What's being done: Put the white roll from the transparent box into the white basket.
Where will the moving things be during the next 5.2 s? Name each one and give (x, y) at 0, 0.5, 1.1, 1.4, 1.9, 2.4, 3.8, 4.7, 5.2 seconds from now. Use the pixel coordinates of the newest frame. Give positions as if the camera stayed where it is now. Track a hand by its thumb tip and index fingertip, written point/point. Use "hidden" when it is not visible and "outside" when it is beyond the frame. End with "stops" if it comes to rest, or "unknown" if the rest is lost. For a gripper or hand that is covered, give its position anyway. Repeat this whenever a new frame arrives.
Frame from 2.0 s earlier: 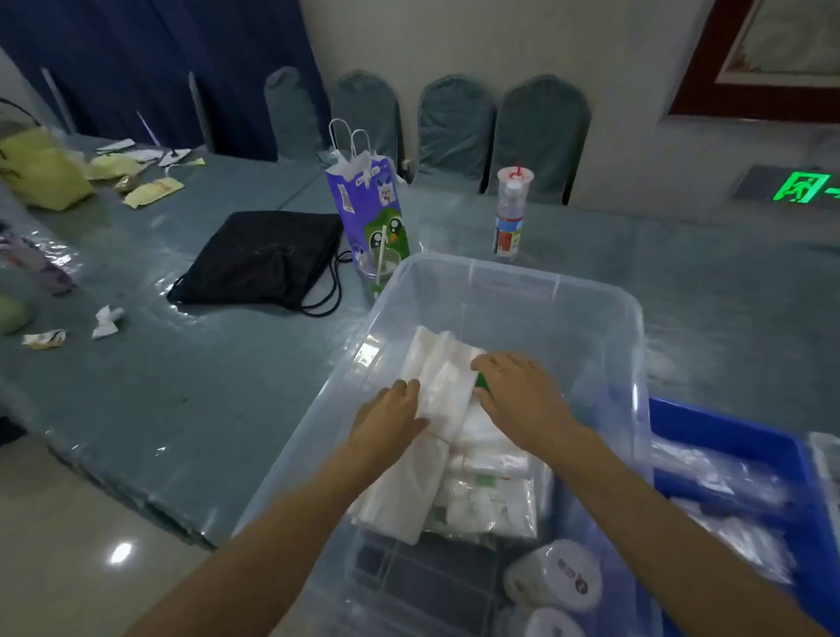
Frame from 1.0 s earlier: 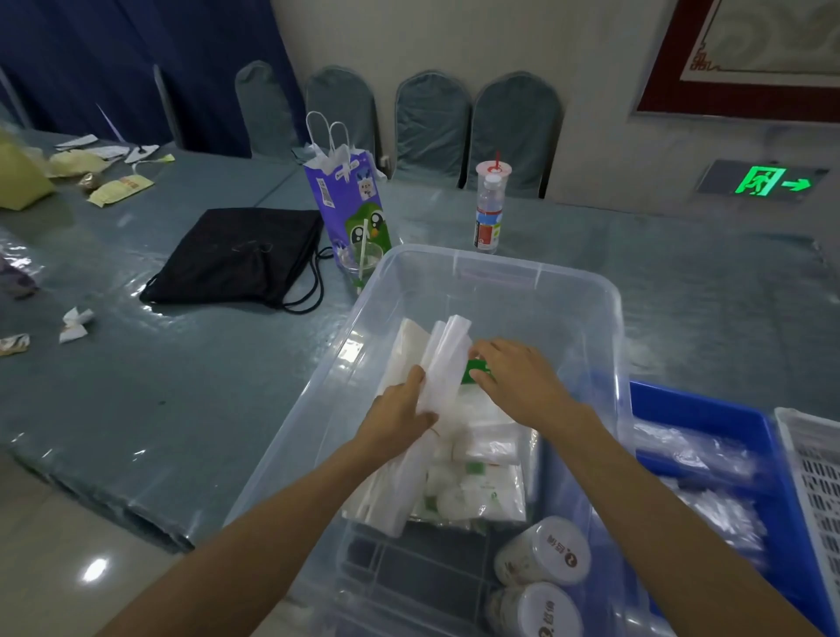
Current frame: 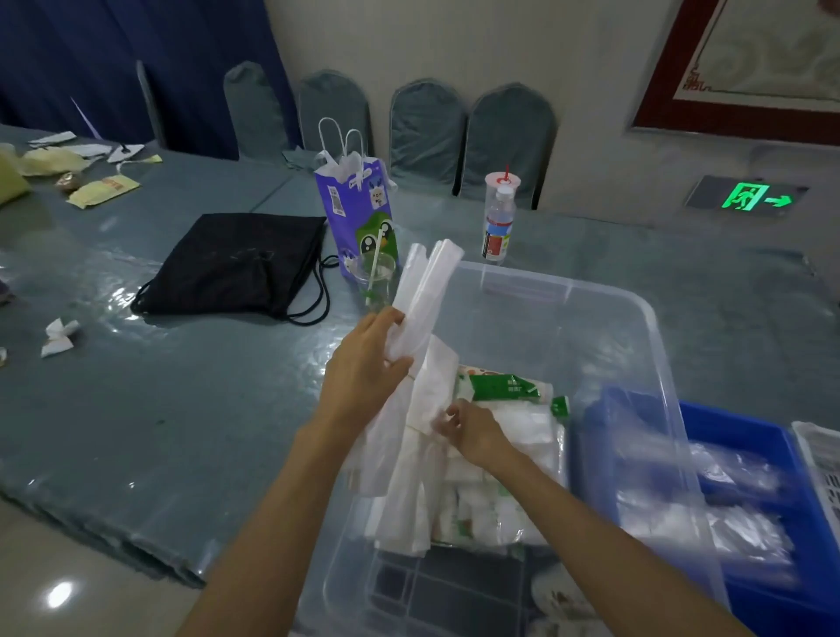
slim white roll of plastic bags: (400, 368) (399, 372) (386, 378) (387, 376) (390, 370) (439, 325) outside outside outside
wide white roll of plastic bags: (420, 436) (420, 436) (417, 436) (417, 432) (448, 412) (563, 362) outside outside outside
left hand: (412, 358)/(402, 321) (409, 358)/(401, 322) (405, 361)/(398, 325) (406, 359)/(397, 325) (408, 356)/(396, 322) (464, 308)/(449, 269) outside outside outside
right hand: (429, 420)/(447, 417) (402, 415)/(445, 403) (401, 419)/(441, 400) (408, 414)/(431, 401) (459, 373)/(462, 369) (576, 309)/(580, 306) outside outside outside

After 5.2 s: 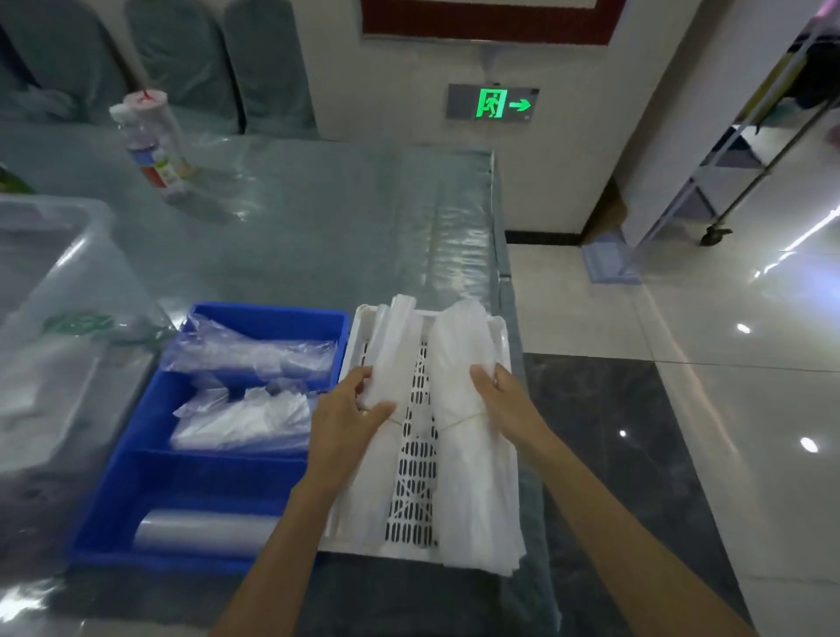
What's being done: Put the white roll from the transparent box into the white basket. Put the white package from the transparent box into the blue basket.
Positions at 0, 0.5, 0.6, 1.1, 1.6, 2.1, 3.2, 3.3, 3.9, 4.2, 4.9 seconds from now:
slim white roll of plastic bags: (382, 420) (390, 423) (385, 426) (378, 427) (361, 422) stops
wide white roll of plastic bags: (469, 423) (463, 421) (463, 421) (451, 407) (421, 389) (395, 400) (402, 422) (402, 417) (422, 418) (410, 420) (404, 401)
left hand: (394, 399)/(370, 366) (393, 407)/(372, 375) (389, 411)/(369, 375) (391, 397)/(387, 382) (407, 368)/(402, 371) (388, 378)/(377, 383) (398, 397)/(384, 393) (398, 394)/(384, 390) (420, 404)/(406, 391) (404, 416)/(398, 384) (363, 410)/(362, 378)
right hand: (473, 366)/(469, 378) (471, 369)/(469, 380) (472, 371)/(473, 380) (457, 351)/(452, 345) (426, 337)/(441, 326) (431, 369)/(434, 350) (459, 432)/(457, 402) (465, 425)/(465, 395) (457, 416)/(465, 390) (421, 431)/(433, 407) (425, 404)/(419, 383)

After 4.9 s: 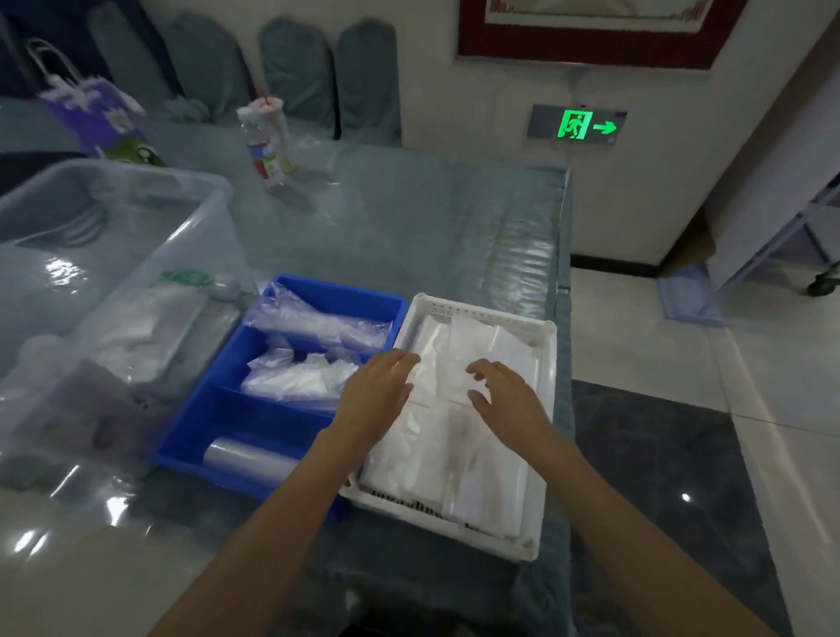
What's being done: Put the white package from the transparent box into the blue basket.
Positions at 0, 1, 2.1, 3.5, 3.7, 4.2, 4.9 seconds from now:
small translucent white bag packet: hidden hidden (17, 289) (165, 303) (170, 292) (121, 266) (88, 242)
left hand: (409, 381)/(413, 353) outside outside (136, 313)/(164, 293) (144, 296)/(167, 282) (106, 246)/(115, 249) (65, 222)/(76, 224)
right hand: (467, 387)/(464, 367) (62, 339)/(55, 307) (36, 228)/(34, 213) (125, 258)/(133, 246) (126, 257)/(133, 246) (124, 260)/(130, 252) (128, 303)/(151, 295)

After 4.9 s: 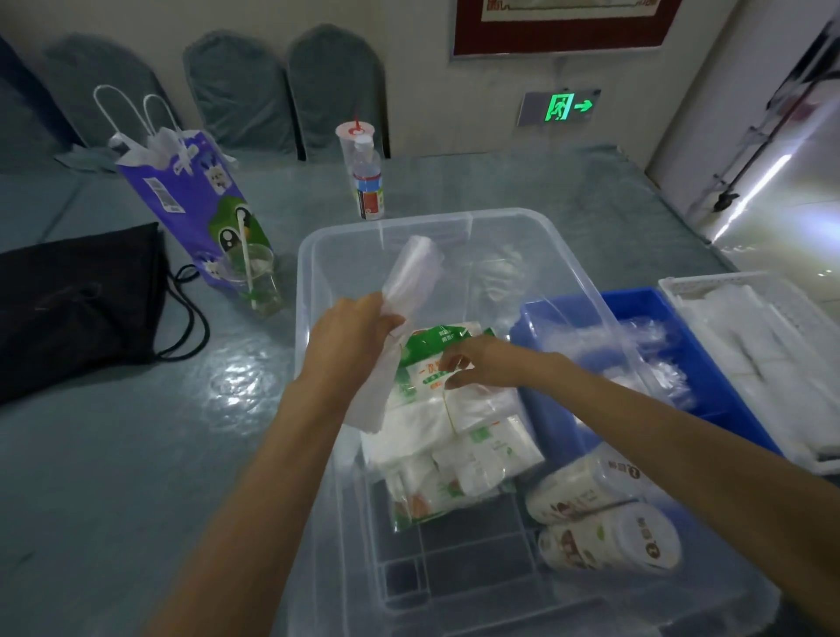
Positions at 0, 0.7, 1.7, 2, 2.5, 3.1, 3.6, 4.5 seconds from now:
small translucent white bag packet: (394, 331) (398, 334) (488, 243) (667, 253) outside (755, 392) (701, 371) (632, 352)
small cream-white banded bag packet: (444, 418) (455, 423) (610, 276) (825, 296) outside outside (786, 386) (736, 308)
left hand: (394, 312)/(382, 312) (401, 311)/(388, 313) (505, 212)/(481, 231) (716, 217)/(665, 223) outside (784, 372)/(762, 382) (719, 354)/(714, 367) (637, 346)/(636, 350)
right hand: (449, 388)/(448, 371) (450, 417)/(454, 396) (619, 264)/(656, 271) (826, 277)/outside outside outside (798, 375)/(813, 381) (753, 302)/(754, 299)

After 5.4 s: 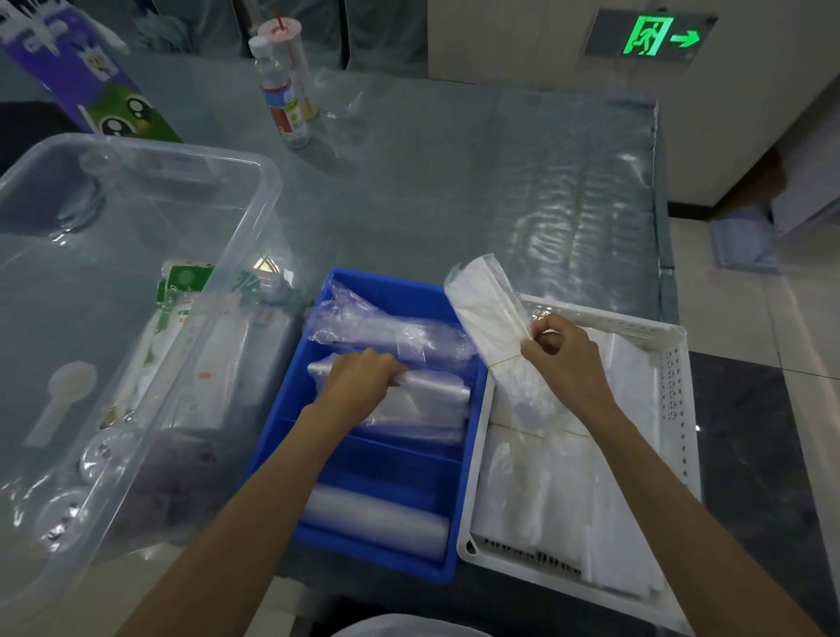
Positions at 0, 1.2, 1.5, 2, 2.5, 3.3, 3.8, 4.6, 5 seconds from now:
small translucent white bag packet: (391, 382) (374, 380) (379, 369) (386, 403) (381, 399) (371, 398) (378, 371) stops
small cream-white banded bag packet: (504, 348) (462, 354) (474, 357) (465, 350) (397, 349) (404, 368) (405, 355) (389, 350) (386, 352)
left hand: (379, 373)/(399, 377) (344, 383)/(357, 390) (378, 376)/(384, 381) (366, 393)/(378, 409) (368, 396)/(390, 401) (372, 389)/(375, 381) (382, 365)/(376, 351) (375, 386)/(373, 361) (369, 391)/(374, 361)
right hand: (522, 344)/(529, 340) (488, 347)/(495, 343) (502, 353)/(508, 350) (491, 342)/(497, 341) (420, 345)/(420, 340) (421, 359)/(422, 354) (404, 349)/(406, 340) (401, 376)/(400, 334) (397, 367)/(399, 341)

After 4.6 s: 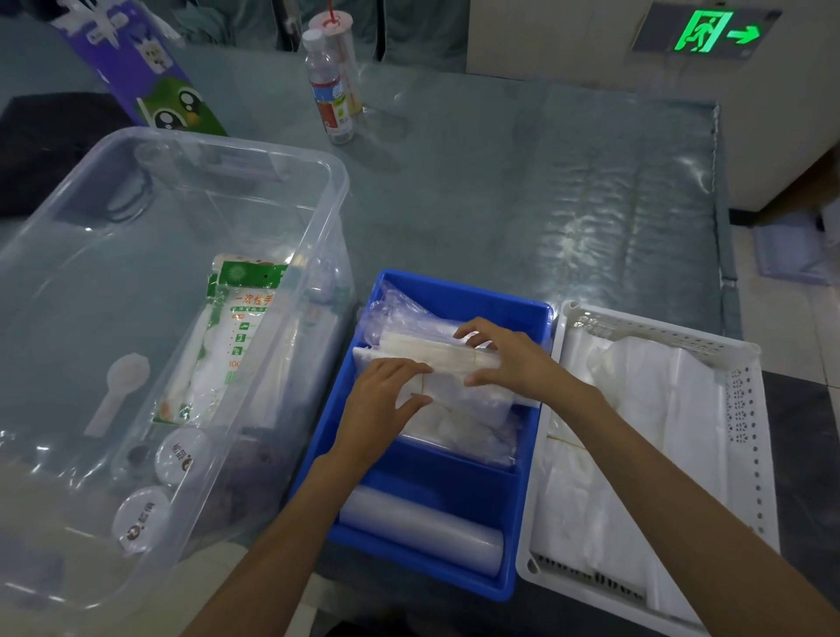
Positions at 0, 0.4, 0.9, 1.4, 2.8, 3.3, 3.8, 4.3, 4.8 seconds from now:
small translucent white bag packet: (430, 381) (434, 379) (452, 351) (456, 347) (429, 380) (436, 383) stops
small cream-white banded bag packet: (453, 359) (447, 358) (470, 330) (480, 326) (441, 372) (446, 376) stops
crumpled clear plastic bag bundle: (449, 431) (449, 431) (449, 431) (443, 420) (408, 421) (428, 420) (446, 414) (440, 430) (449, 446)
left hand: (432, 394)/(429, 368) (425, 399)/(431, 368) (432, 409)/(434, 392) (464, 437)/(446, 401) (395, 429)/(406, 409) (418, 431)/(429, 403) (428, 427)/(424, 374) (420, 430)/(427, 396) (392, 418)/(404, 388)
right hand: (459, 385)/(457, 342) (452, 374)/(454, 348) (491, 355)/(493, 329) (497, 349)/(500, 327) (473, 391)/(448, 375) (490, 375)/(479, 360) (500, 394)/(496, 384) (498, 413)/(497, 413) (480, 378)/(479, 370)

